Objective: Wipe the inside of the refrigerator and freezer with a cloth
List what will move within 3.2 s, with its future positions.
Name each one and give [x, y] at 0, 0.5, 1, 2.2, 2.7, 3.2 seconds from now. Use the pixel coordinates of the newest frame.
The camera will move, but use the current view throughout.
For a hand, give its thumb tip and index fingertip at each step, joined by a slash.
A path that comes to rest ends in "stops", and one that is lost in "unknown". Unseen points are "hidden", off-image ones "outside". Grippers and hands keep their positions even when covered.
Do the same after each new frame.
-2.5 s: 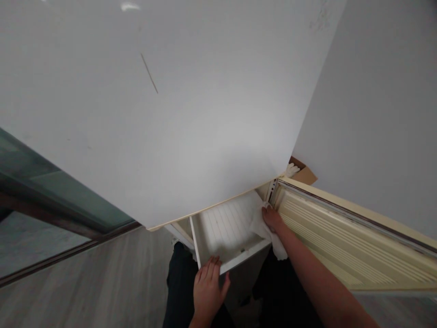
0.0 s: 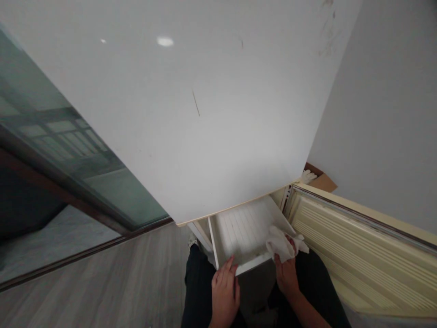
white cloth: [283, 244] [290, 250] [274, 247] hidden hidden [255, 270]
white plastic freezer drawer: [250, 233] [251, 233] [252, 225] [241, 211] stops
left hand: [232, 278]/[238, 265] [245, 295]/[240, 269] [249, 280]/[248, 256] [231, 286]/[228, 276] [227, 280]/[230, 276] [249, 267]/[248, 265]
right hand: [276, 254]/[277, 239] [283, 258]/[283, 248] [273, 257]/[270, 247] unknown

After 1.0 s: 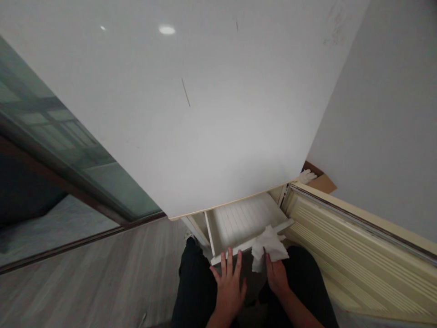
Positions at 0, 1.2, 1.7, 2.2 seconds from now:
white cloth: [268, 247] hidden hidden [247, 269]
white plastic freezer drawer: [246, 225] [236, 210] stops
left hand: [240, 278]/[241, 255] [223, 283]/[221, 273] [219, 277]/[223, 273] [242, 266]/[241, 264]

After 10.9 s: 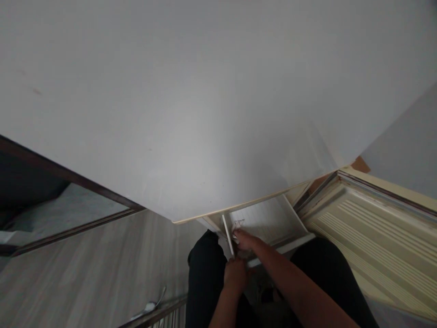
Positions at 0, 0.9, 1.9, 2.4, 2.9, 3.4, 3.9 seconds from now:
white cloth: hidden [264, 218] [254, 243] [248, 260] [271, 278] [270, 279] [250, 268]
left hand: [251, 271]/[246, 266] [252, 270]/[246, 267] [251, 271]/[246, 266] [249, 275]/[241, 255] [251, 278]/[248, 261] [271, 273]/[261, 256] [236, 254]/[232, 260]

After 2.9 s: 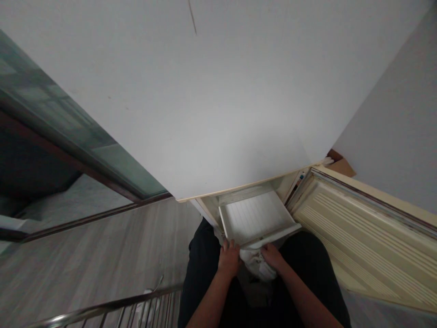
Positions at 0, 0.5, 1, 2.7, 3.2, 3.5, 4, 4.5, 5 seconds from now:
white cloth: [257, 262] [255, 259] [238, 248] [224, 220] [226, 227] [228, 232] [231, 241] [232, 237] [236, 237]
white plastic freezer drawer: [258, 220] [259, 217] [259, 217] [259, 217] [257, 218] [257, 215] [254, 213] stops
left hand: [240, 261]/[239, 248] [255, 253]/[249, 241] [226, 234]/[223, 241] [226, 212]/[227, 213] unknown
right hand: [262, 251]/[258, 251] [253, 246]/[251, 242] [247, 246]/[247, 245] unknown

